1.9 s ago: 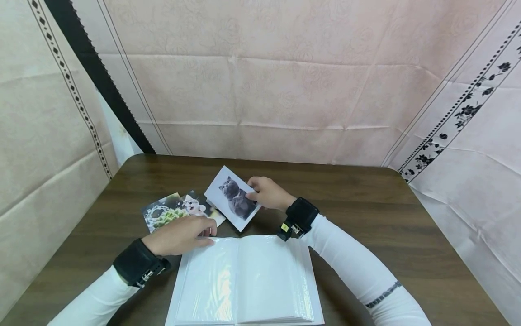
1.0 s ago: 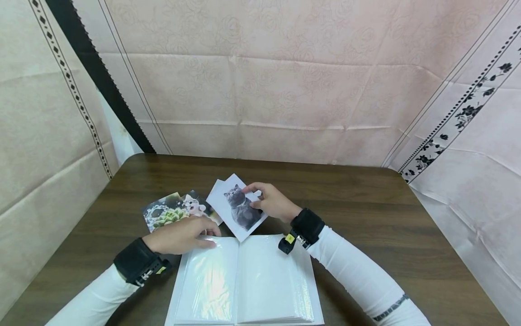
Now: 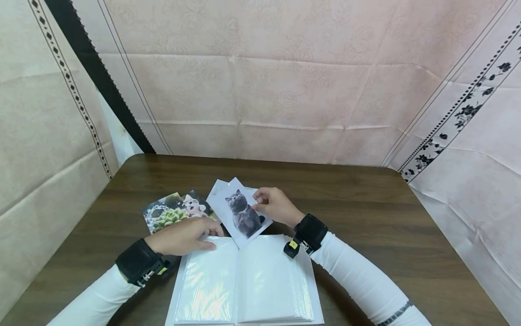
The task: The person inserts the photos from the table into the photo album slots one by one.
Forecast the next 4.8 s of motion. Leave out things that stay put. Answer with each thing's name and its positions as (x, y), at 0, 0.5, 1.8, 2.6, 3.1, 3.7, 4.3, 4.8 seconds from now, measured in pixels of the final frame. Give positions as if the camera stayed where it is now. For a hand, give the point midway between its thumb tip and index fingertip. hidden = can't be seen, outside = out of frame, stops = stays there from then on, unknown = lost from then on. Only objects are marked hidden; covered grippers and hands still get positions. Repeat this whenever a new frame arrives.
grey cat photo: (239, 212) (240, 204) (234, 205) (233, 201) (229, 202) (227, 203) (225, 203) (222, 203)
left hand: (218, 243) (215, 242) (214, 241) (211, 241) (208, 240) (205, 243) stops
right hand: (250, 205) (251, 200) (248, 203) (247, 202) (244, 204) (242, 203) (240, 203) (237, 204)

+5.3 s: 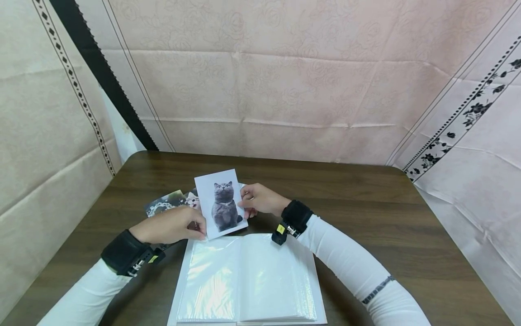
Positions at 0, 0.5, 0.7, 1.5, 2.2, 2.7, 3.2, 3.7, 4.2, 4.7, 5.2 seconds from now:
grey cat photo: (221, 204) (222, 204) (220, 205) (217, 207) (218, 210) (218, 211) (219, 211) (217, 209) (219, 213) stops
right hand: (237, 203) (237, 204) (236, 205) (234, 209) (235, 213) (235, 215) (235, 215) (235, 214) (235, 219) (232, 186) (230, 192)

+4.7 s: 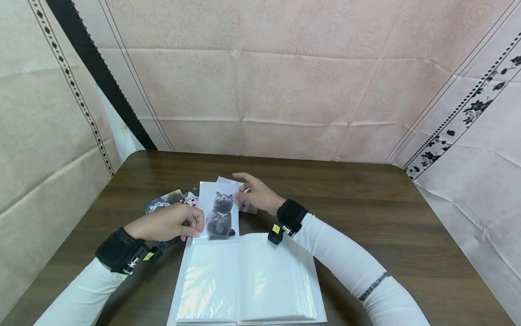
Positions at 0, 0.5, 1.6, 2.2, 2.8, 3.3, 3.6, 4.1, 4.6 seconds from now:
grey cat photo: (218, 212) (219, 216) (220, 224) (219, 229) (219, 231) (218, 234) (218, 235) (217, 240) (216, 244)
right hand: (231, 186) (229, 191) (229, 199) (229, 202) (228, 204) (229, 207) (229, 209) (228, 212) (228, 214)

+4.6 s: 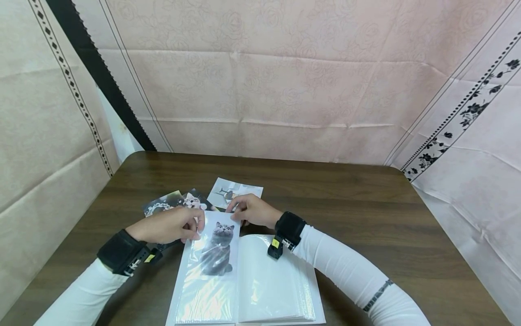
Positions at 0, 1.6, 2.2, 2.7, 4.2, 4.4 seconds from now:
grey cat photo: (215, 245) (214, 259) (213, 264) (213, 268) (211, 277) (211, 279)
right hand: (227, 215) (228, 228) (228, 231) (228, 228) (233, 228) (236, 220)

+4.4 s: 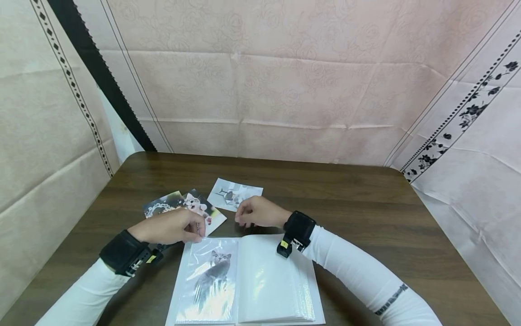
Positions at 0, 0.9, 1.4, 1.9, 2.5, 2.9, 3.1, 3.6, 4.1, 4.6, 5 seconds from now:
left hand: (200, 240) (203, 238) (203, 237) (203, 237) (204, 238) (207, 230) (210, 226) (212, 219) (216, 209) (221, 206) (224, 204)
right hand: (236, 221) (246, 198) (246, 199) (249, 199) (251, 196) (254, 195) (255, 196) (259, 198) (258, 202) (258, 206) (261, 209)

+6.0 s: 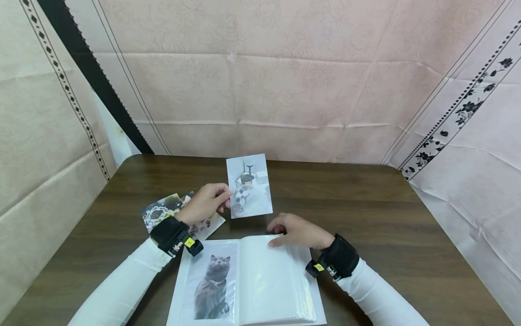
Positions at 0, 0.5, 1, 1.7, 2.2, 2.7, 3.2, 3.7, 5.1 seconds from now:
left hand: (229, 197) (230, 202) (227, 206) (228, 206) (227, 206) (227, 206) (227, 206) (227, 207) (233, 212)

